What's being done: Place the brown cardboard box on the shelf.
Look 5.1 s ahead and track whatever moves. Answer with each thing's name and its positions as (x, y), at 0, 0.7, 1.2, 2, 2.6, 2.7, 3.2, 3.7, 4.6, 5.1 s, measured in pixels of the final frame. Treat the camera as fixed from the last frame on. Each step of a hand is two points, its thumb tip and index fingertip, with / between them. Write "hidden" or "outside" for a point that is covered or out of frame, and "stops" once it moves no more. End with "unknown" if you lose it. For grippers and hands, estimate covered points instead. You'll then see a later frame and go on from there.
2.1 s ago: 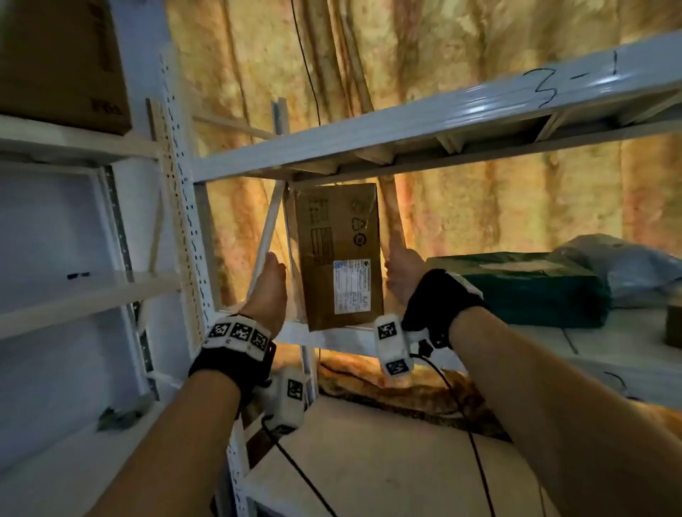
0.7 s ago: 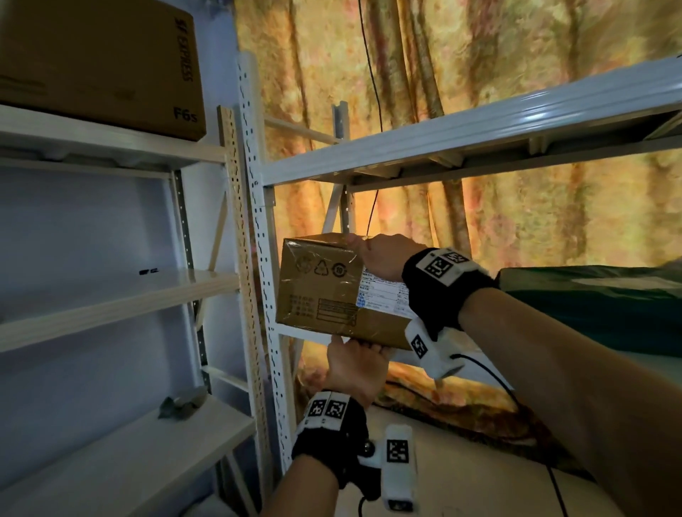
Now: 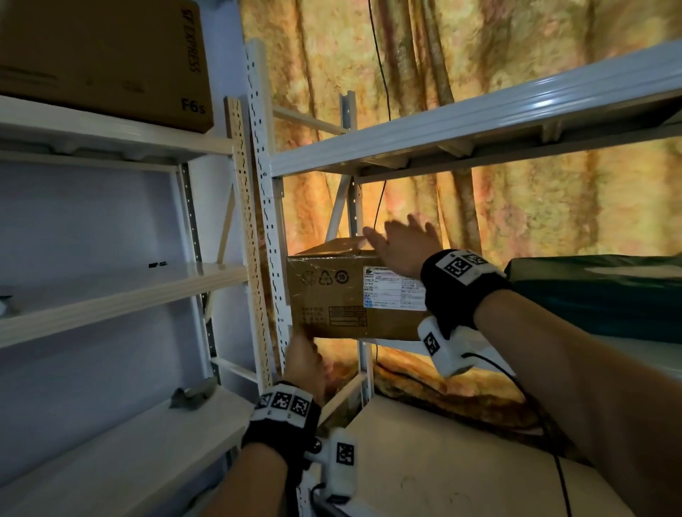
brown cardboard box: (357, 290) (361, 286) (390, 283) (394, 285) (391, 280) (391, 281) (388, 281) (393, 280) (396, 281) (391, 285)
left hand: (318, 334)/(328, 335) (270, 268)/(296, 274) (302, 263)/(337, 265) (386, 283)/(383, 276) (375, 274)/(392, 275) (331, 254)/(360, 259) (290, 252)/(314, 265) (295, 266)/(323, 274) (296, 280)/(324, 286) (323, 293)/(340, 291)
right hand: (370, 224)/(388, 233) (444, 236)/(421, 256) (475, 234)/(462, 248) (476, 238)/(468, 260) (481, 245)/(467, 265) (485, 238)/(472, 261) (474, 257)/(455, 265) (494, 247)/(479, 273) (506, 256)/(482, 279) (494, 241)/(477, 272)

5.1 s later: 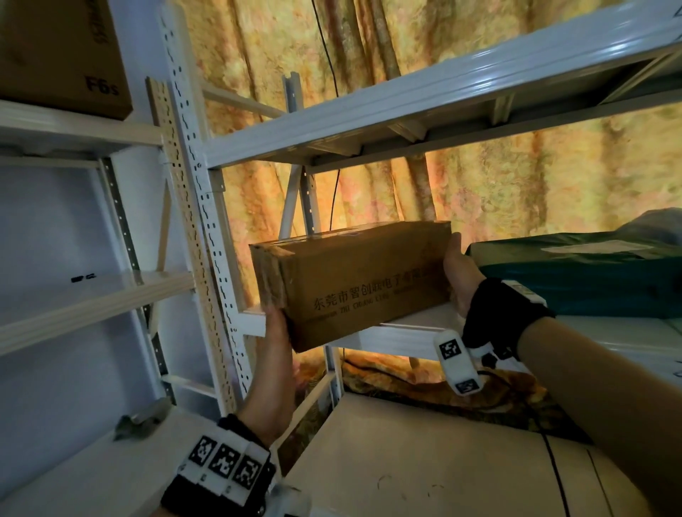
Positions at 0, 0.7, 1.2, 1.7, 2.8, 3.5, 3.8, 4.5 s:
brown cardboard box: (352, 281) (356, 278) (357, 278) (378, 279) (375, 282) (365, 279) (363, 278) (350, 279)
left hand: (273, 299)/(296, 293) (310, 290)/(325, 275) (250, 266)/(292, 264) (276, 272)/(313, 269) (338, 291)/(357, 284) (261, 265)/(276, 271) (240, 263)/(251, 273) (249, 266)/(274, 274)
right hand: (454, 227)/(438, 259) (452, 237)/(429, 254) (449, 254)/(421, 267) (468, 243)/(448, 265) (466, 252)/(457, 271) (449, 246)/(432, 257) (434, 244)/(428, 252) (422, 231)/(417, 250)

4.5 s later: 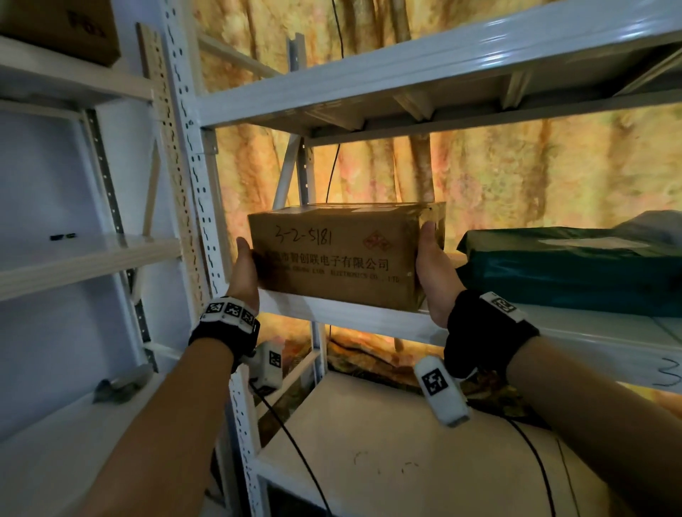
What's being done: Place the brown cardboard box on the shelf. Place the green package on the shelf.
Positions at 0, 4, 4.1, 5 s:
green plastic package: (575, 270) hidden hidden (516, 277)

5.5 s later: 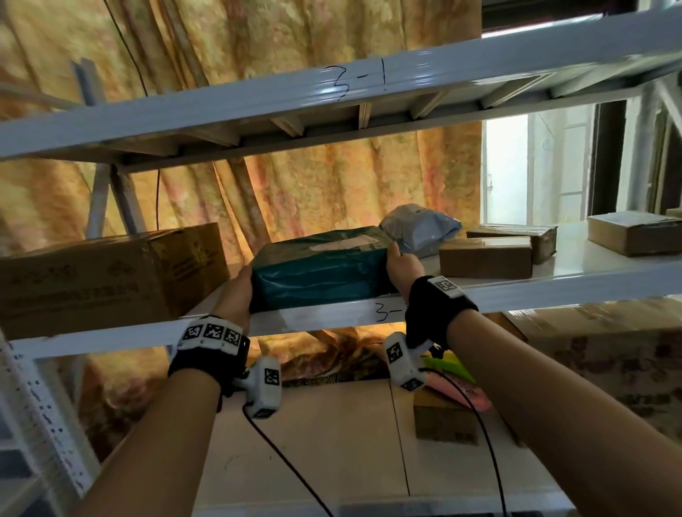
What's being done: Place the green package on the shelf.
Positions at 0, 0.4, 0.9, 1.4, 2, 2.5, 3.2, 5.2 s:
green plastic package: (322, 269) (321, 271) (323, 271) (318, 267) (318, 275) (307, 238) (307, 225) (349, 268)
left hand: (252, 259)/(266, 268) (251, 266)/(268, 270) (262, 257)/(277, 266) (246, 274)/(263, 273) (248, 263)/(265, 268) (199, 199)/(255, 227) (217, 152)/(258, 190) (363, 256)/(374, 268)
right hand: (393, 246)/(394, 266) (395, 240)/(400, 259) (382, 242)/(377, 259) (388, 252)/(374, 256) (388, 250)/(378, 264) (400, 172)/(377, 207) (386, 139)/(375, 172) (435, 225)/(430, 253)

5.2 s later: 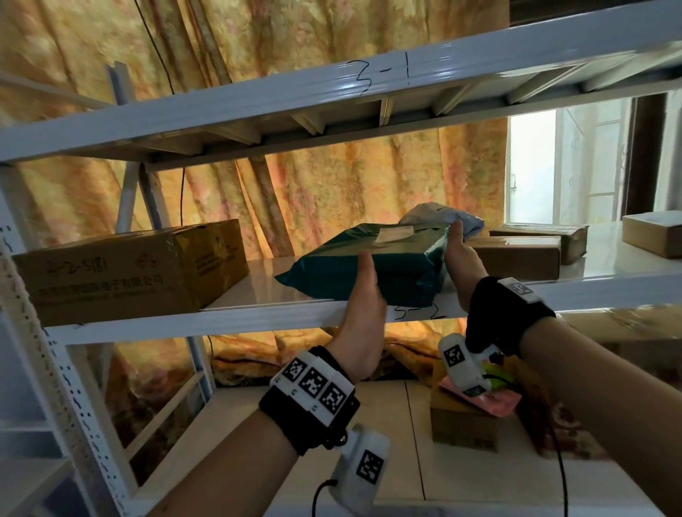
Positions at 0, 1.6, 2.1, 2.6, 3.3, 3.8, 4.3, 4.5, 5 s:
green plastic package: (368, 264) (349, 265) (359, 258) (362, 256) (360, 257) (335, 263) (337, 263) (340, 263) (349, 263)
left hand: (382, 252)/(393, 265) (282, 241)/(308, 252) unknown
right hand: (457, 222)/(451, 251) (411, 210)/(403, 235) (452, 219)/(439, 239) (435, 211)/(421, 244) (436, 217)/(420, 248) (397, 214)/(396, 241) (409, 216)/(405, 239) (417, 219)/(398, 246) (418, 223)/(400, 254)

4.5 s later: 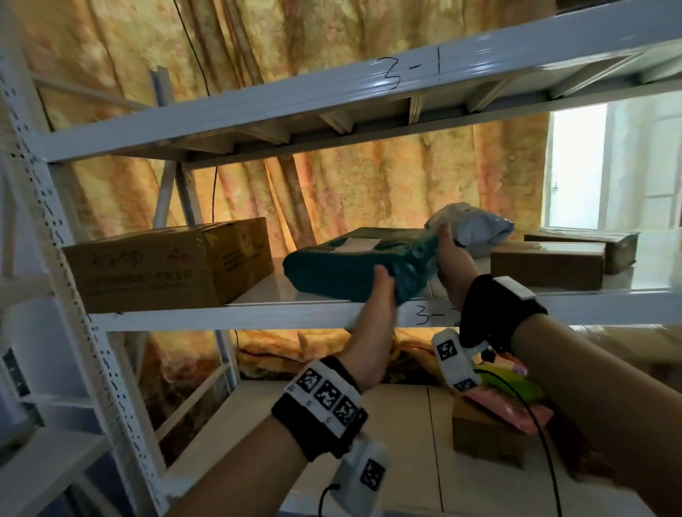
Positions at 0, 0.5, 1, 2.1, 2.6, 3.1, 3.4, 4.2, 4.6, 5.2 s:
green plastic package: (362, 264) (372, 265) (361, 263) (314, 269) (303, 271) (310, 269) (300, 271) (306, 272) (286, 272) (285, 273)
left hand: (387, 260)/(402, 267) (331, 237)/(349, 245) (281, 246)/(290, 261) (231, 247)/(264, 261) (278, 267)/(257, 247) (311, 304)/(293, 269) (287, 297)/(260, 272) (214, 272)/(250, 268) (194, 274)/(225, 273) (202, 277)/(226, 273)
right hand: (444, 221)/(423, 249) (444, 226)/(425, 257) (433, 218)/(407, 251) (362, 231)/(358, 249) (304, 272)/(320, 239) (298, 293)/(294, 256) (334, 284)/(341, 244) (365, 234)/(349, 258) (339, 232)/(325, 263) (337, 237)/(323, 264)

